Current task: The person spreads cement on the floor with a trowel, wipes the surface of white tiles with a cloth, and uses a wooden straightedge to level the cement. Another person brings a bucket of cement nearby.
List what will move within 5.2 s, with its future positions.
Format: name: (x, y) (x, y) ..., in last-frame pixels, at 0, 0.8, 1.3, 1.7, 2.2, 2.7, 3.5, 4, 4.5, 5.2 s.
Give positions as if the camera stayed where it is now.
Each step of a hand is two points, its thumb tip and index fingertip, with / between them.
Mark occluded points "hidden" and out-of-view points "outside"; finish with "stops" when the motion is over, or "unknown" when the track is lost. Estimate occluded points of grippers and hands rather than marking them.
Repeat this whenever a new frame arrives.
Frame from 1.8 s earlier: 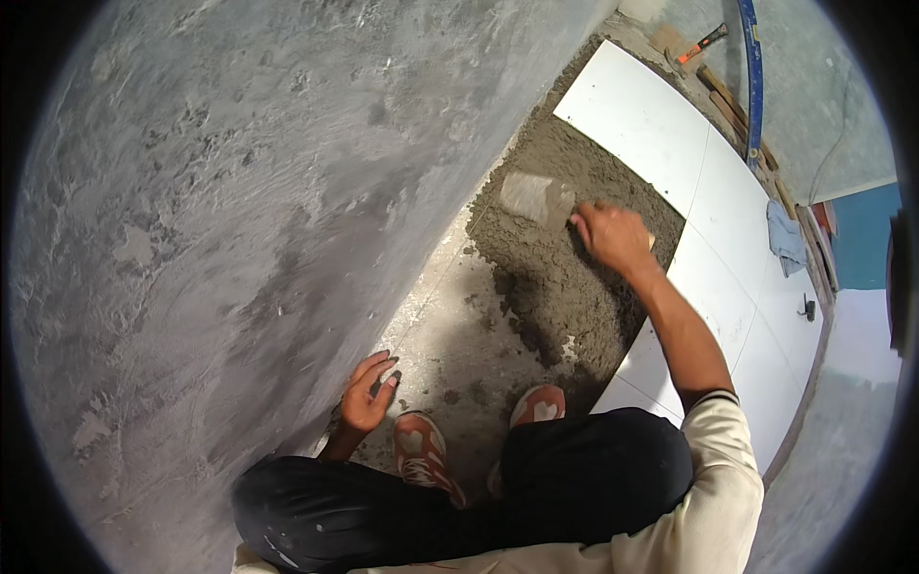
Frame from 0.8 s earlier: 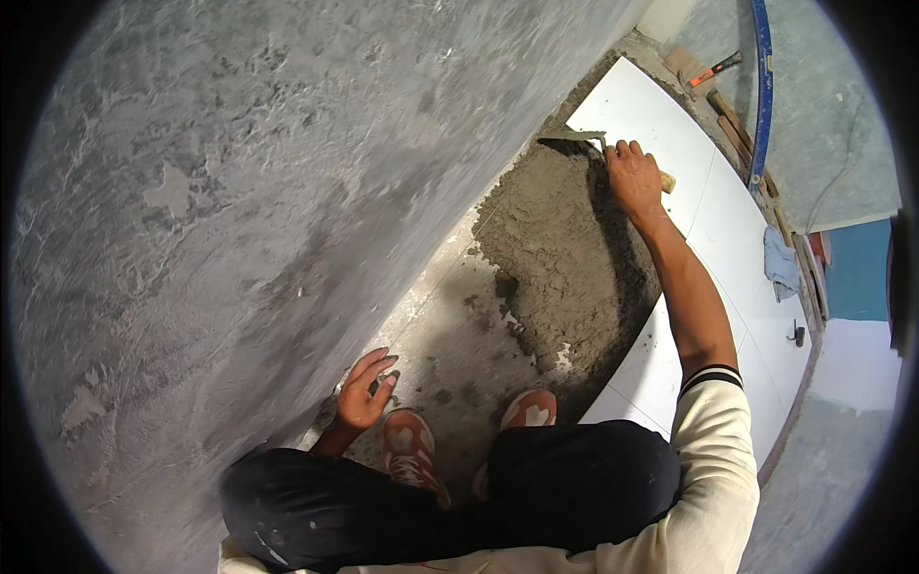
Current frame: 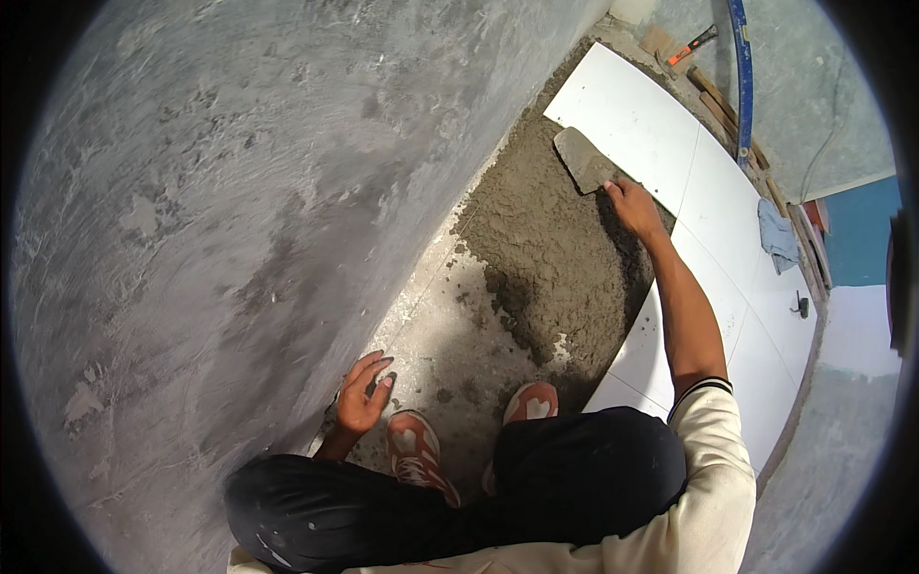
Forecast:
metal trowel with wooden handle: (589, 166) (633, 314) (560, 296) (506, 309) (534, 288) (534, 204) (545, 163) (485, 250) (528, 208) (562, 156)
left hand: (387, 381)/(387, 363) (387, 377)/(388, 361) (386, 378)/(387, 361) (383, 384)/(384, 367) (383, 381)/(383, 365) (381, 383)/(382, 367) (375, 382)/(372, 363) (376, 384)/(372, 367) (373, 381)/(372, 365) (369, 386)/(368, 372)
right hand: (608, 181)/(616, 189) (642, 341)/(647, 345) (571, 308)/(578, 307) (526, 307)/(520, 320) (571, 302)/(575, 288) (564, 222)/(571, 217) (576, 187)/(583, 175) (522, 280)/(526, 267) (553, 218)/(565, 228) (584, 160)/(591, 173)

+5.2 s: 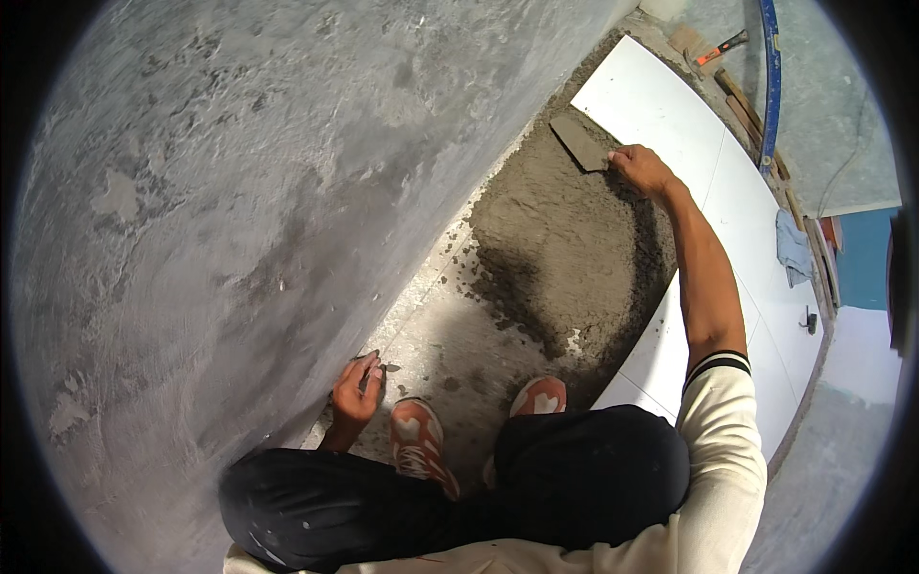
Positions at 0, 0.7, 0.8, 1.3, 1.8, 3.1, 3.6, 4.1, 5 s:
metal trowel with wooden handle: (589, 148) (610, 213) (620, 211) (664, 226) (640, 216) (597, 150) (598, 100) (578, 136) (586, 149)
right hand: (611, 154)/(617, 168) (633, 234)/(635, 242) (643, 233)/(647, 242) (675, 245)/(682, 257) (655, 239)/(658, 248) (619, 157)/(626, 164) (628, 121)/(626, 116) (611, 172)/(613, 158) (614, 159)/(618, 173)

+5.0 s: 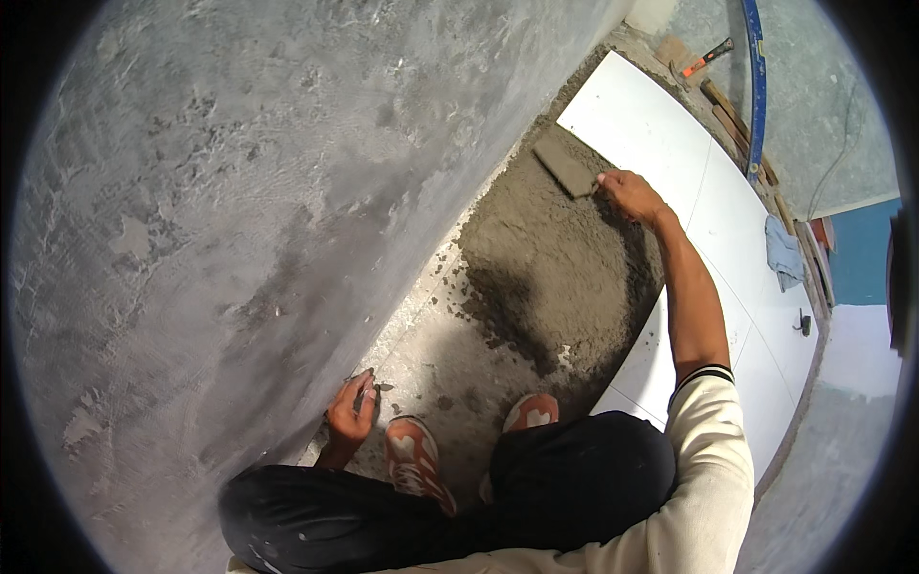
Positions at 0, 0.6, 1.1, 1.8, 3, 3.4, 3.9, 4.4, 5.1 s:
metal trowel with wooden handle: (574, 168) (567, 214) (582, 227) (594, 202) (599, 328) (551, 326) (508, 323) (522, 263) (549, 333)
right hand: (601, 177)/(606, 190) (593, 223)/(595, 240) (606, 251)/(614, 258) (616, 212)/(620, 227) (605, 351)/(617, 359) (569, 355)/(577, 352) (535, 319)/(528, 335) (555, 284)/(567, 281) (566, 353)/(578, 351)

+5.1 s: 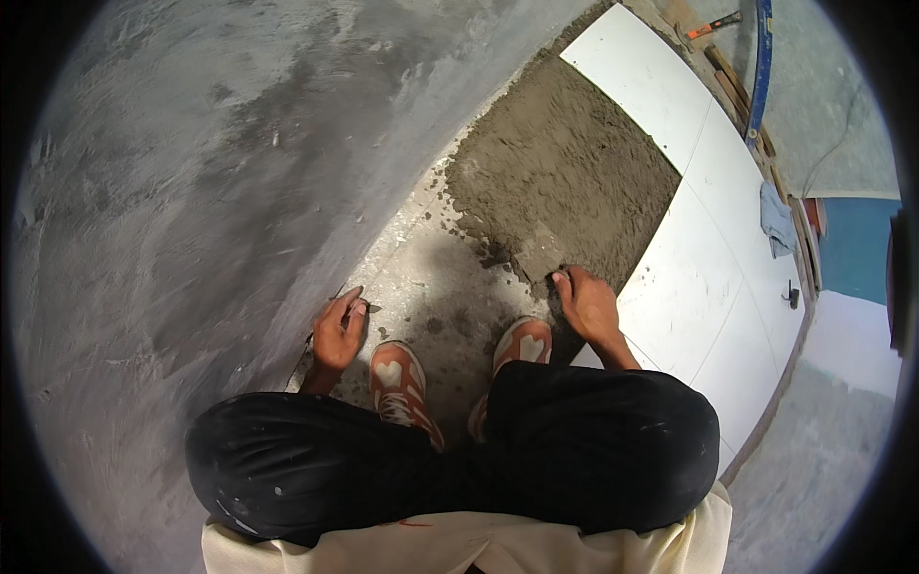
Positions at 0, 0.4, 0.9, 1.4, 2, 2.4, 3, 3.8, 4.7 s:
metal trowel with wooden handle: (543, 257) (489, 255) (499, 218) (520, 167) (559, 108) (497, 162) (534, 179) (539, 142) (508, 177)
left hand: (360, 306)/(357, 290) (358, 315)/(354, 300) (357, 315)/(355, 299) (357, 315)/(355, 302) (357, 316)/(354, 297) (365, 321)/(361, 302) (359, 317)/(353, 296) (351, 325)/(347, 305) (246, 511)/(209, 420)
right hand: (561, 277)/(572, 279) (522, 267)/(523, 272) (541, 251)/(544, 240) (554, 188)/(562, 188) (586, 149)/(597, 144) (545, 187)/(540, 173) (553, 206)/(566, 213) (566, 161)/(578, 172) (538, 185)/(545, 205)

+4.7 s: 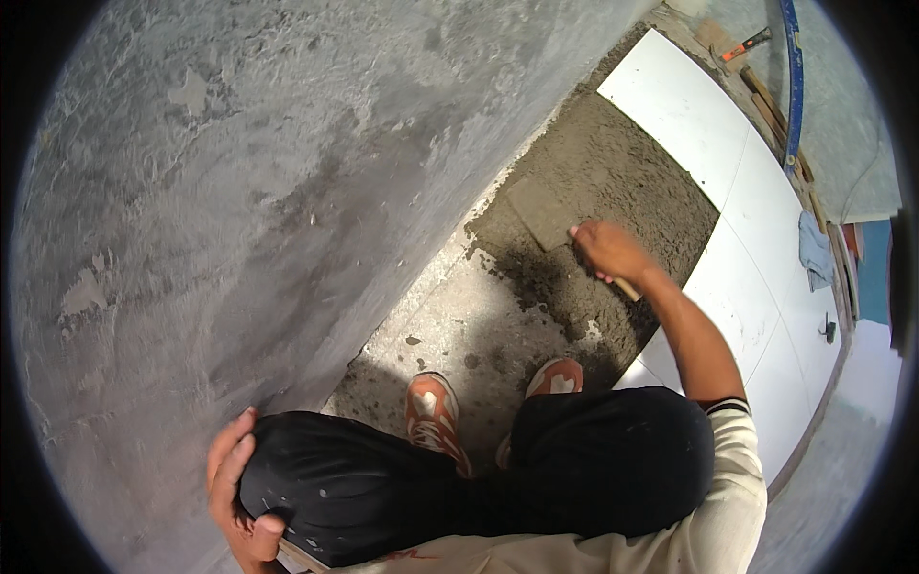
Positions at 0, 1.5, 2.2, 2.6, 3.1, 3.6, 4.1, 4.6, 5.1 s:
metal trowel with wooden handle: (549, 218) (578, 209) (548, 213) (621, 156) (621, 133) (613, 138) (536, 232) (548, 213) (518, 253)
left hand: (276, 514)/(252, 435) (380, 488)/(363, 396) (379, 483)/(365, 394) (383, 481)/(366, 383) (392, 464)/(380, 373) (393, 454)/(377, 365) (386, 471)/(378, 372) (380, 485)/(364, 389) (379, 488)/(362, 392)
right hand: (578, 227)/(585, 247) (600, 238)/(614, 241) (589, 227)/(601, 229) (636, 177)/(645, 186) (642, 146)/(646, 149) (639, 150)/(645, 160) (575, 241)/(585, 247) (578, 226)/(589, 235) (546, 271)/(561, 278)

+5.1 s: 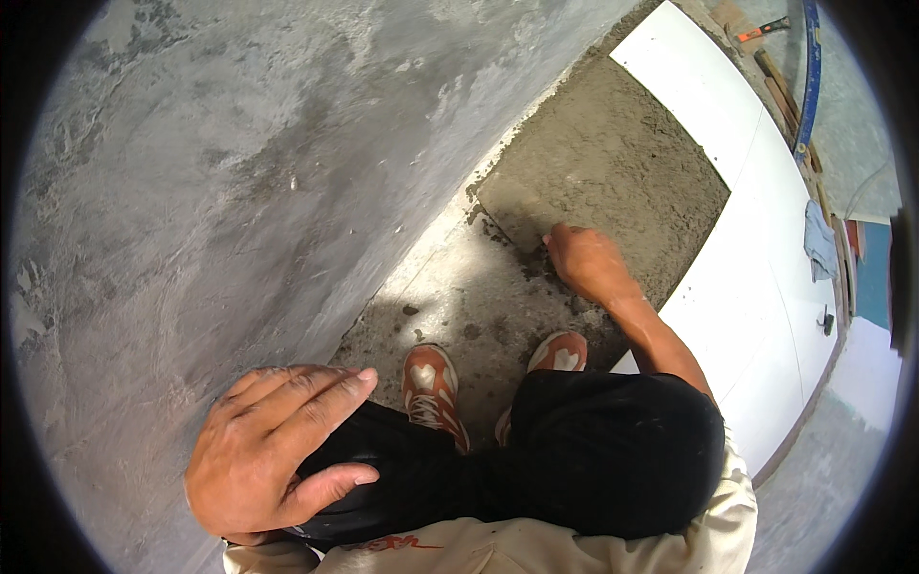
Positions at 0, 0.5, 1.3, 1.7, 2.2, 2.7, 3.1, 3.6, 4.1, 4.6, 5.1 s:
metal trowel with wooden handle: (520, 220) (528, 239) (578, 193) (532, 234) (623, 190) (588, 201) (657, 184) (678, 144) (684, 138) (633, 167) (634, 145)
left hand: (379, 488)/(356, 384) (376, 489)/(355, 388) (386, 485)/(366, 385) (394, 477)/(380, 373) (415, 468)/(396, 358) (414, 460)/(395, 351) (414, 462)/(392, 347) (408, 451)/(390, 337) (418, 441)/(400, 332) (431, 438)/(423, 330) (421, 462)/(410, 351)
right hand: (550, 241)/(565, 248) (558, 266)/(571, 270) (601, 227)/(614, 233) (568, 261)/(581, 261) (625, 235)/(640, 229) (599, 249)/(609, 238) (666, 228)/(678, 221) (696, 173)/(704, 178) (689, 179)/(698, 171) (653, 210)/(658, 197) (650, 186)/(656, 176)

